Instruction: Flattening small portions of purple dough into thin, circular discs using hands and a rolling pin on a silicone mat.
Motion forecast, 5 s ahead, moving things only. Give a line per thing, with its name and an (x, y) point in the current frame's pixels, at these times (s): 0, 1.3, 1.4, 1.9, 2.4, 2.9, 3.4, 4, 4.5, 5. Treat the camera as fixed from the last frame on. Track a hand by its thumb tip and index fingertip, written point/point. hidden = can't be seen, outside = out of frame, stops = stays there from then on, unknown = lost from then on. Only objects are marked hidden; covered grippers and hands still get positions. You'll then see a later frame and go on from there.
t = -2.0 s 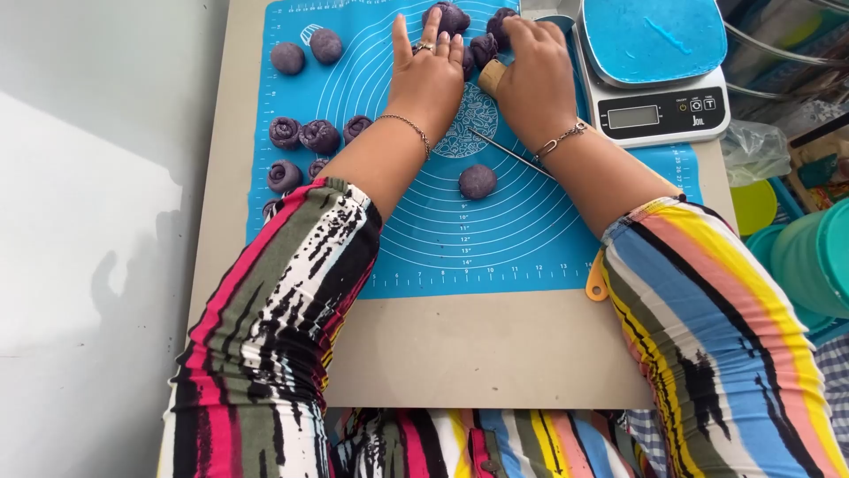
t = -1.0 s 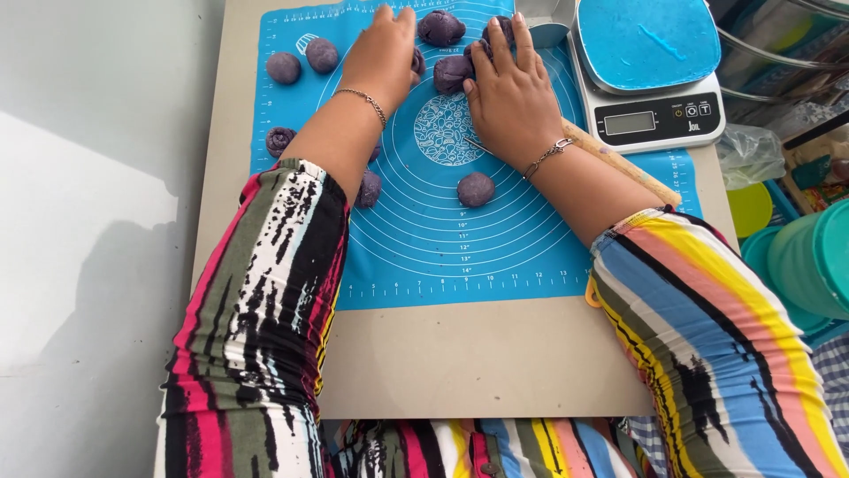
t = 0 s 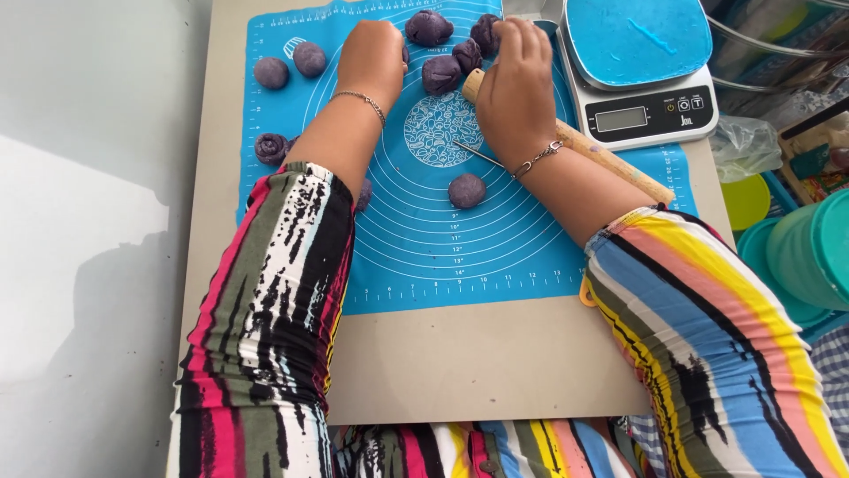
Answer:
round purple dough lump: (402, 58) (386, 65) stops
left hand: (395, 64)/(388, 73) (460, 44)/(449, 58) (461, 43)/(460, 42) (466, 34)/(474, 28) (459, 36)/(461, 45) (448, 48)/(456, 50) (467, 37)/(480, 28) (479, 20)/(486, 21) (465, 48)/(493, 36) (466, 59)/(497, 44)
right hand: (497, 60)/(493, 28) (511, 78)/(506, 50) (510, 74)/(503, 50) (512, 74)/(501, 49) (511, 75)/(503, 48) (512, 81)/(512, 46) (503, 76)/(519, 36) (506, 74)/(511, 42) (504, 72)/(505, 37) (481, 73)/(496, 25)

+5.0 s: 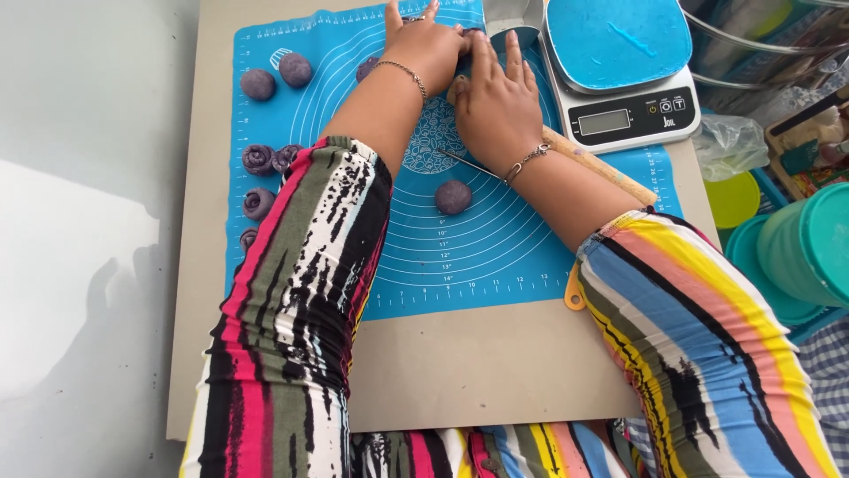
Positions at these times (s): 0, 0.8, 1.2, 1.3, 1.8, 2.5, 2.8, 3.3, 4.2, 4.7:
smooth purple dough ball: (454, 197) (454, 197) (454, 197) (447, 198) (463, 225) (489, 184) (500, 166) (494, 174) (469, 251) (465, 246)
angular purple dough lump: (471, 41) (429, 56) stops
yellow plastic spatula: (574, 288) (574, 288) (574, 288) (574, 288) (574, 288) (574, 288) (574, 288) (574, 288) (574, 288) (596, 317)
left hand: (448, 68)/(478, 52) (335, 47)/(372, 17) (366, 292)/(377, 273) (384, 292)/(395, 282) (411, 268)/(410, 223) (468, 325)/(433, 278) (562, 402)/(539, 327) (485, 272)/(477, 276) (462, 290)/(471, 262) (459, 294)/(459, 257)
right hand: (461, 81)/(474, 33) (512, 30)/(508, 16) (446, 221)/(429, 201) (446, 251)/(422, 216) (453, 275)/(437, 243) (467, 230)/(469, 199) (477, 210)/(481, 174) (474, 218)/(479, 173) (528, 251)/(560, 230) (592, 268)/(596, 249)

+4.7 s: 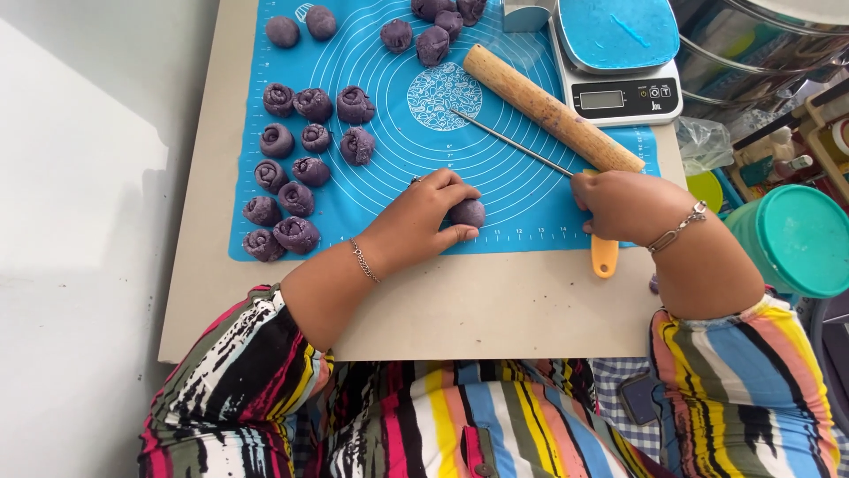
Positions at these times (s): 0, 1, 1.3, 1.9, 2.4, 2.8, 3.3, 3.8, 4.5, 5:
smooth purple dough ball: (467, 214) (475, 217) (474, 215) (475, 216) (472, 217) (473, 211) (475, 210) (380, 77) (355, 20) (351, 26)
layered purple dough piece: (432, 45) (432, 45) (432, 45) (432, 45) (432, 45) (432, 45) (432, 45) (432, 45) (432, 45) (442, 30)
thin metal stick: (515, 145) (510, 144) (516, 138) (523, 120) (533, 125) stops
yellow plastic spatula: (604, 242) (615, 202) stops
left hand: (475, 230)/(477, 198) (482, 237)/(484, 199) (472, 233)/(477, 195) (467, 233)/(472, 191) (467, 235)/(472, 198) (469, 226)/(473, 196) (474, 225)/(472, 194) (400, 100)/(375, 73) (356, 33)/(346, 22) (454, 51)/(424, 41)
right hand: (590, 226)/(594, 211) (534, 161)/(535, 148) (532, 150)/(533, 140) (535, 144)/(536, 136) (476, 246)/(480, 200) (473, 244)/(477, 198) (476, 240)/(476, 187) (482, 184)/(473, 157) (473, 165)/(465, 159) (471, 153)/(463, 149)

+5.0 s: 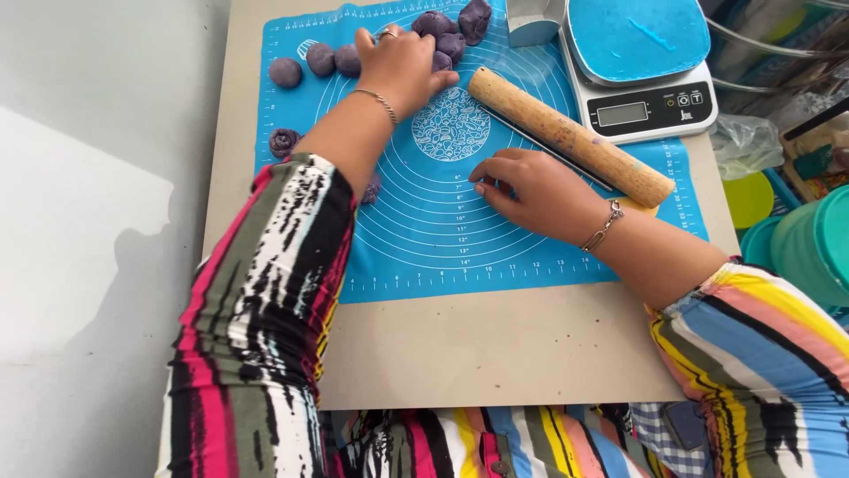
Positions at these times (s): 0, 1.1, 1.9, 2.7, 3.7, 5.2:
layered purple dough piece: (438, 66) (468, 242) (478, 263) (488, 244) (492, 243) (499, 238)
left hand: (458, 75)/(427, 66) (477, 233)/(485, 214) (491, 247)/(490, 232) (490, 245)/(483, 215) (496, 264)/(485, 227) (464, 223)/(466, 212)
right hand: (477, 189)/(470, 183) (496, 222)/(486, 218) (500, 229)/(478, 225) (497, 237)/(489, 213) (501, 235)/(495, 212) (510, 225)/(503, 208)

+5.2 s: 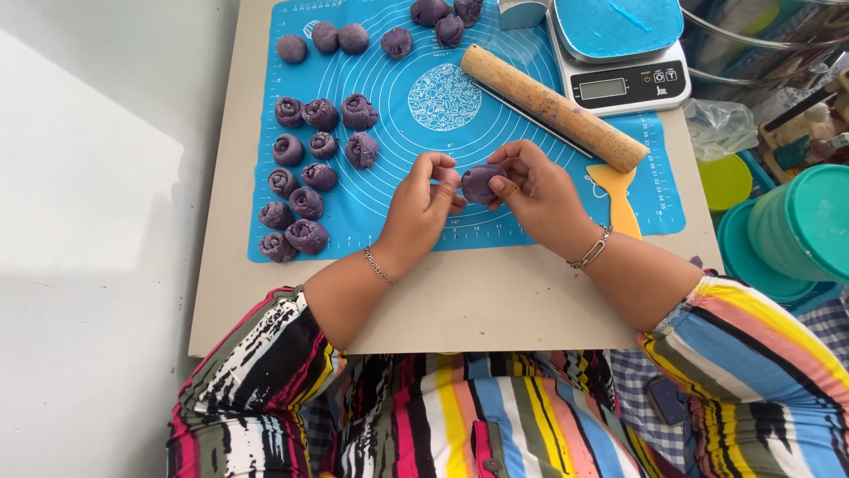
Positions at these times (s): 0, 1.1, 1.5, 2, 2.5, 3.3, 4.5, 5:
layered purple dough piece: (483, 183) (476, 198) (481, 198) (476, 205) (472, 195) (478, 204) (478, 216) (474, 216)
left hand: (452, 174)/(455, 167) (469, 202)/(464, 195) (481, 213)/(474, 201) (481, 220)/(473, 211) (477, 204)/(465, 208) (477, 218)/(469, 221) (476, 227)/(467, 236) (486, 242)/(471, 230)
right hand: (495, 180)/(489, 163) (475, 195)/(478, 188) (481, 193)/(485, 189) (482, 199)/(488, 205) (480, 187)/(468, 187) (469, 202)/(481, 210) (467, 228)/(497, 222) (465, 216)/(494, 226)

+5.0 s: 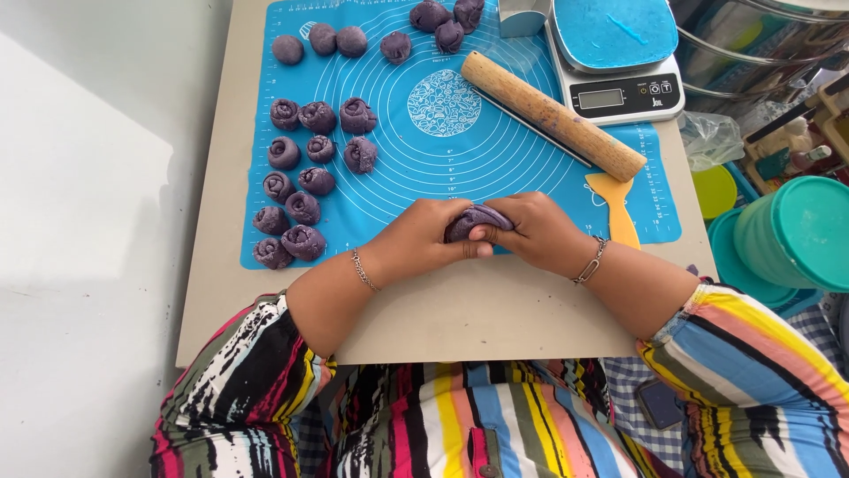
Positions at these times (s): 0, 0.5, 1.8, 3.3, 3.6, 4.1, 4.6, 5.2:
layered purple dough piece: (478, 223) (478, 221) (476, 215) (481, 214) (475, 202) (480, 201) (474, 219) (473, 221)
left hand: (491, 250)/(474, 238) (491, 235)/(473, 238) (490, 238)/(465, 249) (466, 203)/(458, 228) (460, 190)/(455, 221) (476, 201)/(466, 218) (478, 205)/(454, 226) (474, 190)/(451, 229)
right hand: (469, 223)/(497, 234) (479, 211)/(487, 228) (473, 205)/(484, 216) (479, 202)/(477, 209) (470, 221)/(471, 201) (488, 203)/(488, 206) (478, 214)/(484, 225) (486, 197)/(479, 217)

